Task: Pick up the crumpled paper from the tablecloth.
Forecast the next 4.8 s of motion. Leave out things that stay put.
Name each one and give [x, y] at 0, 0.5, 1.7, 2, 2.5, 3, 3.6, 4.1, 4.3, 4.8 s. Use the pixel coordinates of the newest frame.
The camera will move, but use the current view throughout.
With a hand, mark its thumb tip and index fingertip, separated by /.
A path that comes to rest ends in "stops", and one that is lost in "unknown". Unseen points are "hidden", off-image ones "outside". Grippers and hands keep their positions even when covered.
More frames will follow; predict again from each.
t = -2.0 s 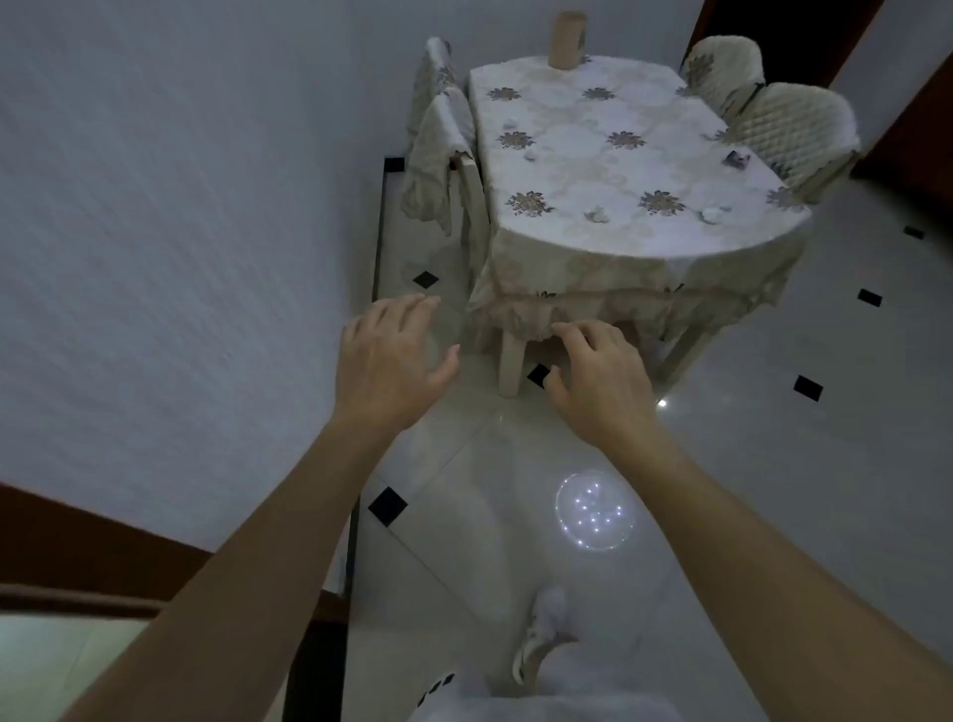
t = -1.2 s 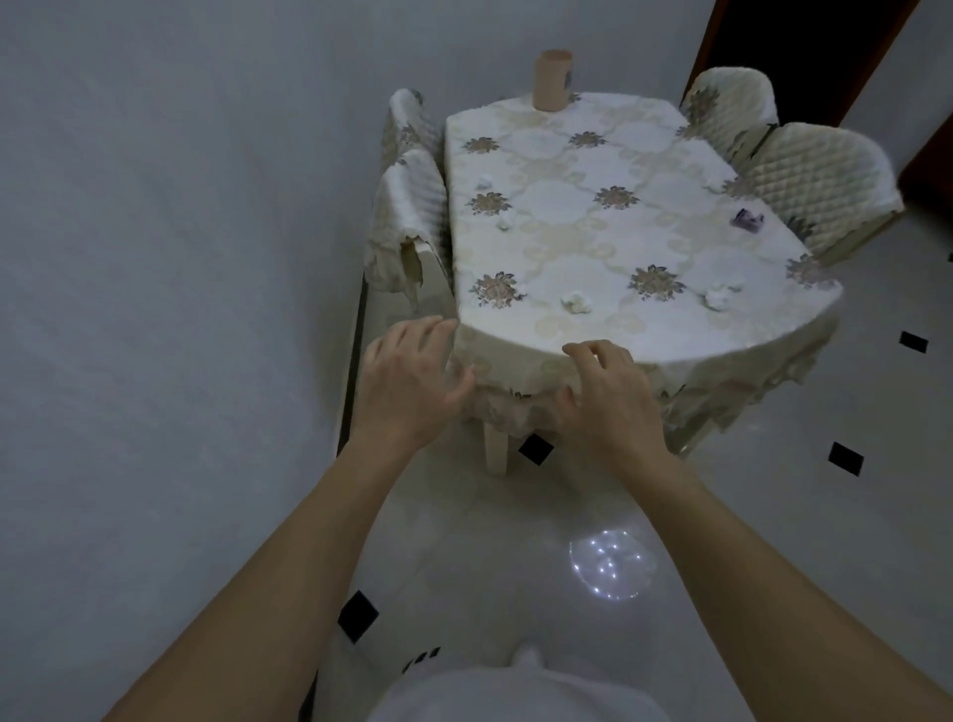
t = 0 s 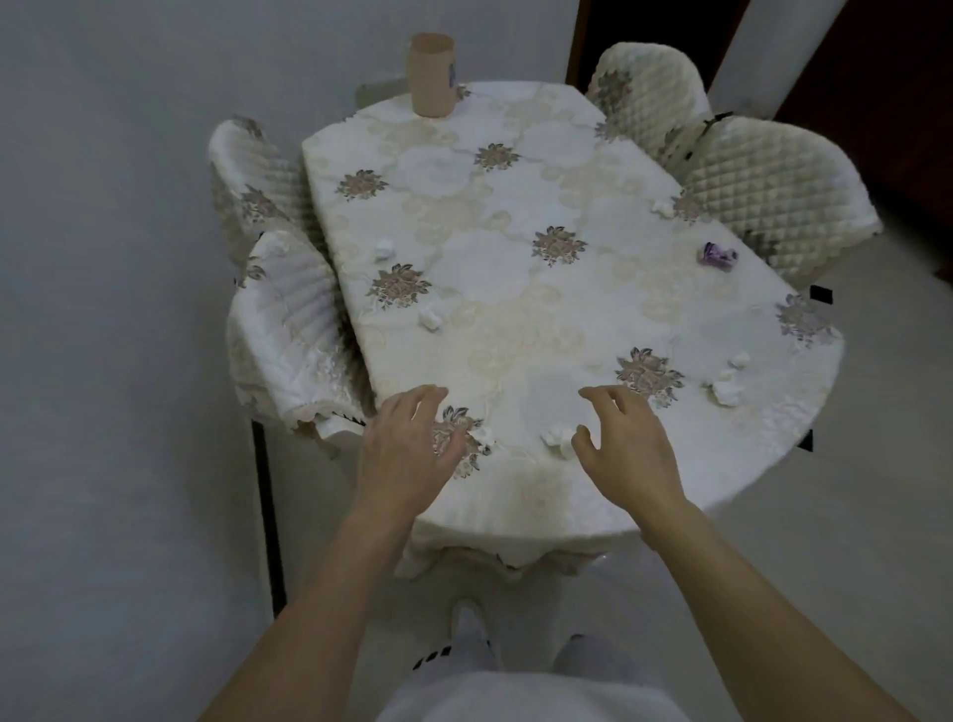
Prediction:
small crumpled white paper: [482, 438] [482, 438] [483, 419] [488, 371] [511, 312] [660, 369] [848, 383] outside outside outside
large crumpled white paper: [558, 439] [558, 439] [570, 413] [582, 357] [615, 305] [799, 423] outside outside outside outside
left hand: [457, 428]/[441, 397] [473, 432]/[463, 414] [485, 419]/[486, 425] [491, 369]/[490, 377] [515, 307]/[516, 317] [665, 370]/[658, 381] [861, 384]/[850, 392] outside outside outside
right hand: [585, 430]/[586, 396] [591, 449]/[596, 419] [569, 422]/[583, 441] [579, 369]/[594, 391] [610, 319]/[634, 351] [783, 434]/[795, 474] outside outside outside outside

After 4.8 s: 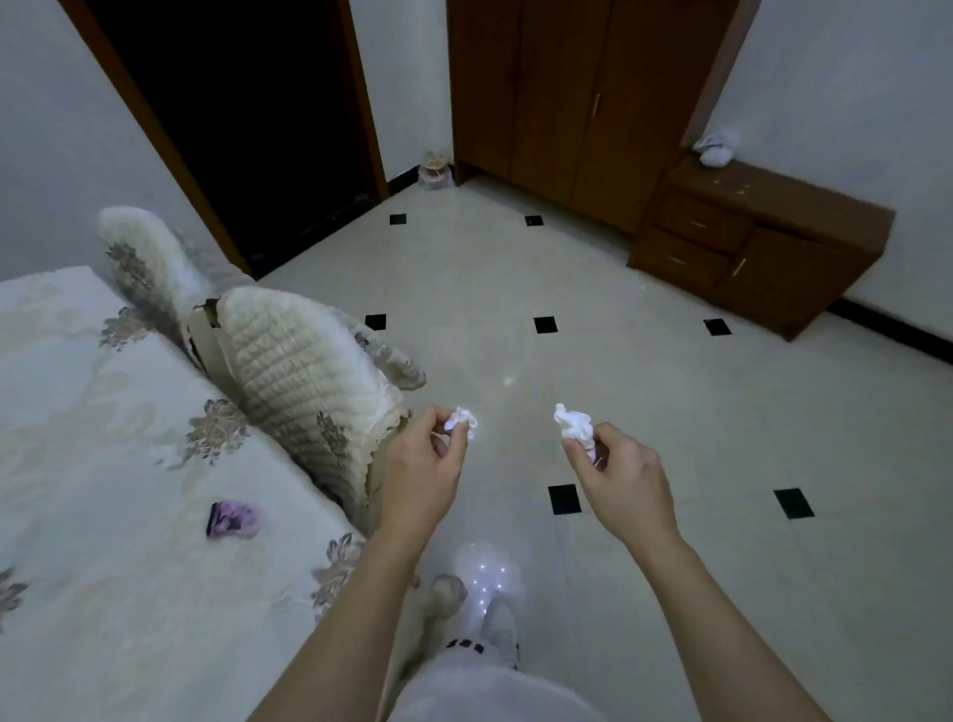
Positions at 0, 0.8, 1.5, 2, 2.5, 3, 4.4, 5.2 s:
small crumpled white paper: [462, 421] [432, 226] [362, 153] [236, 118] [167, 104] [78, 79] outside outside
large crumpled white paper: [575, 426] [507, 239] [415, 163] [294, 128] [226, 115] [129, 87] outside outside
left hand: [461, 423]/[458, 435] [432, 229]/[431, 237] [363, 154]/[367, 157] [237, 116]/[243, 125] [167, 101]/[172, 110] [80, 79]/[86, 84] outside outside
right hand: [574, 441]/[604, 473] [507, 234]/[528, 247] [418, 154]/[439, 159] [295, 119]/[313, 123] [225, 106]/[243, 111] [132, 78]/[151, 79] outside outside

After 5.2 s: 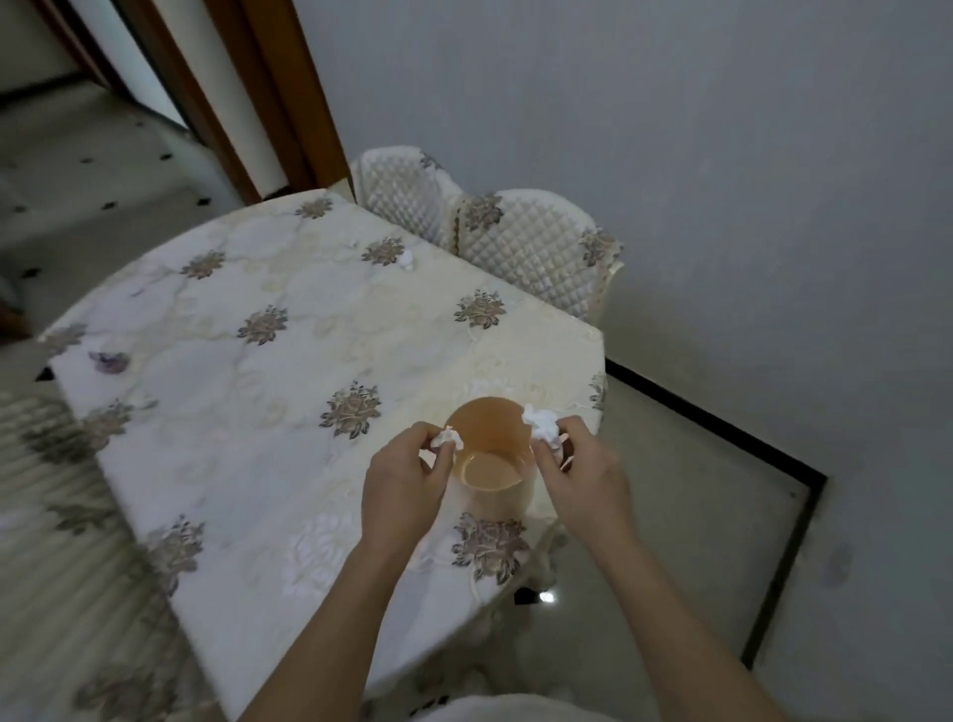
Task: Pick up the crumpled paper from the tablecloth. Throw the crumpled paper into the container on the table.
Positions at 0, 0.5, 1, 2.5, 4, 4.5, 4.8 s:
small crumpled white paper: [447, 439] [452, 411] hidden hidden hidden hidden hidden
large crumpled white paper: [542, 426] [491, 397] [477, 469] hidden hidden hidden hidden
left hand: [450, 441]/[452, 450] [452, 415]/[449, 413] [448, 427]/[433, 392] outside outside outside outside
right hand: [538, 439]/[551, 451] [488, 411]/[506, 418] [499, 417]/[509, 383] outside outside outside outside

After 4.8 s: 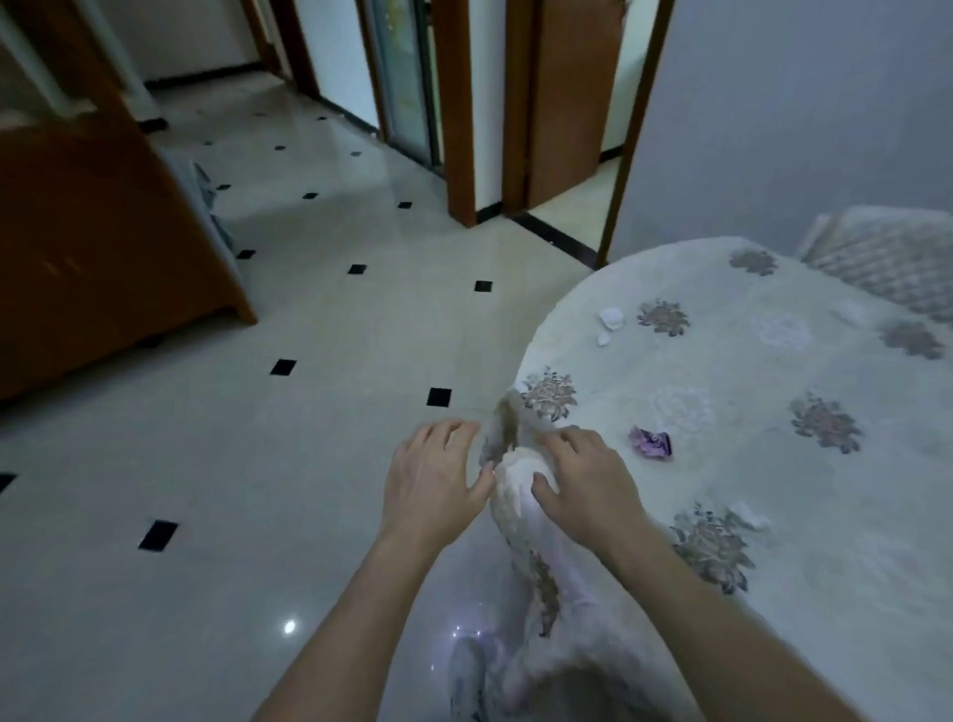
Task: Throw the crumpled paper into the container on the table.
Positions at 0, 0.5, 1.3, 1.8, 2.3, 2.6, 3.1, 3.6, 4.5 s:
crumpled purple wrapper: [651, 442] [651, 442] [651, 442] [662, 444] [690, 420] [740, 408] [792, 465] outside hidden
small crumpled white paper wad: [749, 517] [749, 517] [749, 517] [751, 516] [788, 478] [835, 455] [921, 592] outside hidden
left hand: [483, 470]/[470, 440] [619, 433]/[625, 408] [658, 452]/[659, 423] [659, 455]/[656, 441] [694, 426]/[688, 430] [751, 413]/[736, 423] [803, 472]/[765, 474] outside unknown
right hand: [543, 483]/[543, 458] [700, 506]/[714, 482] [749, 505]/[785, 517] [743, 524]/[758, 528] [785, 472]/[782, 479] [831, 444]/[824, 458] [910, 564]/[897, 586] outside unknown

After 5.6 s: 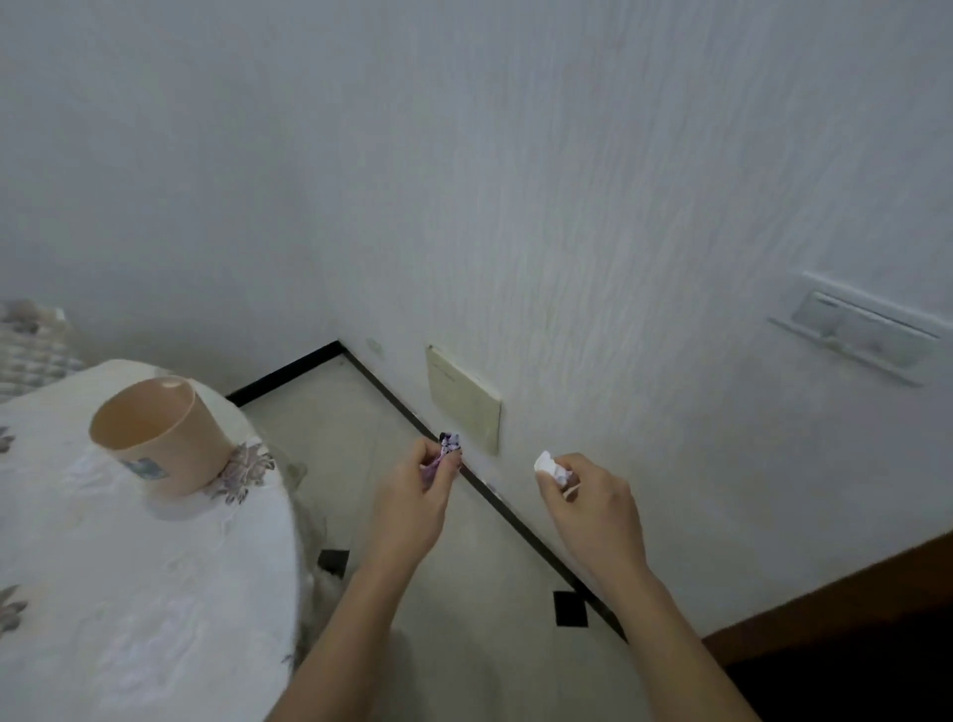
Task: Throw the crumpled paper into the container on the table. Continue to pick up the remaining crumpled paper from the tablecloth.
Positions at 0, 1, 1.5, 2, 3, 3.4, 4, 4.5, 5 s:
crumpled purple wrapper: [444, 453] [272, 294] [131, 367] [97, 388] [138, 404] hidden hidden hidden hidden
small crumpled white paper wad: [551, 469] [322, 279] [168, 339] [118, 368] [160, 394] hidden hidden hidden hidden
left hand: [456, 456]/[456, 475] [280, 304]/[288, 306] [140, 380]/[146, 392] [112, 408]/[101, 408] [47, 434]/outside outside outside outside unknown
right hand: [543, 464]/[560, 497] [317, 282]/[336, 297] [168, 350]/[165, 349] [136, 373]/[129, 370] [83, 394]/[46, 386] [12, 502]/outside outside outside unknown

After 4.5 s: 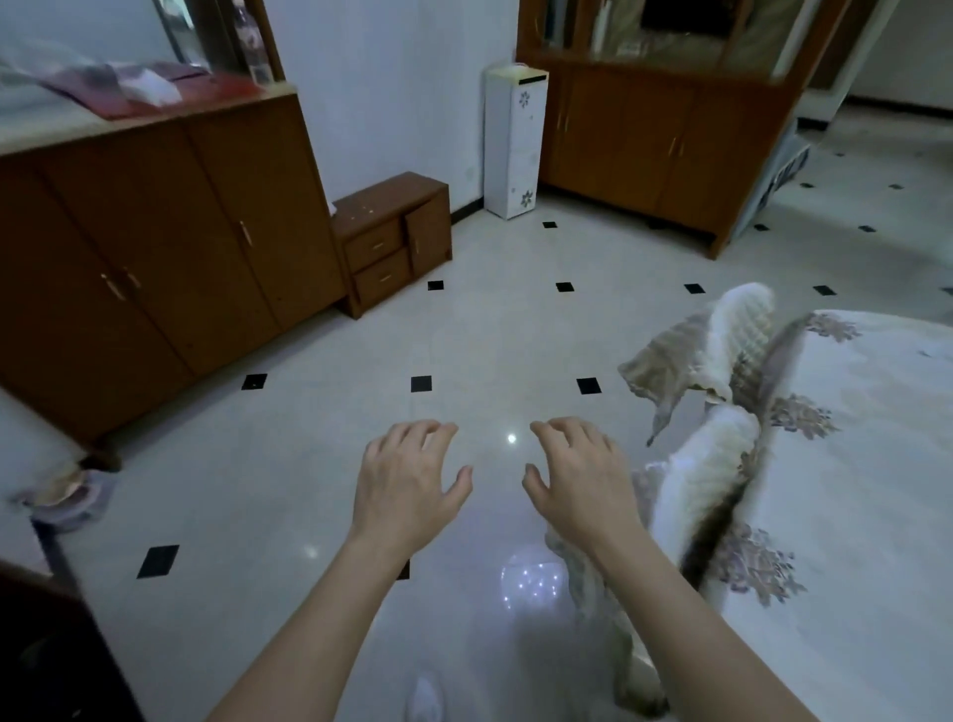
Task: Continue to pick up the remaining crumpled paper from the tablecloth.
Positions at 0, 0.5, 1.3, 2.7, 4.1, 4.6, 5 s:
left hand: [463, 470]/[447, 439] [440, 350]/[435, 332] [564, 234]/[559, 225] [724, 164]/[726, 164] outside outside outside
right hand: [536, 473]/[541, 438] [496, 364]/[505, 344] [598, 253]/[607, 243] [747, 181]/[758, 187] outside [951, 319]/outside [941, 333]/[947, 354]

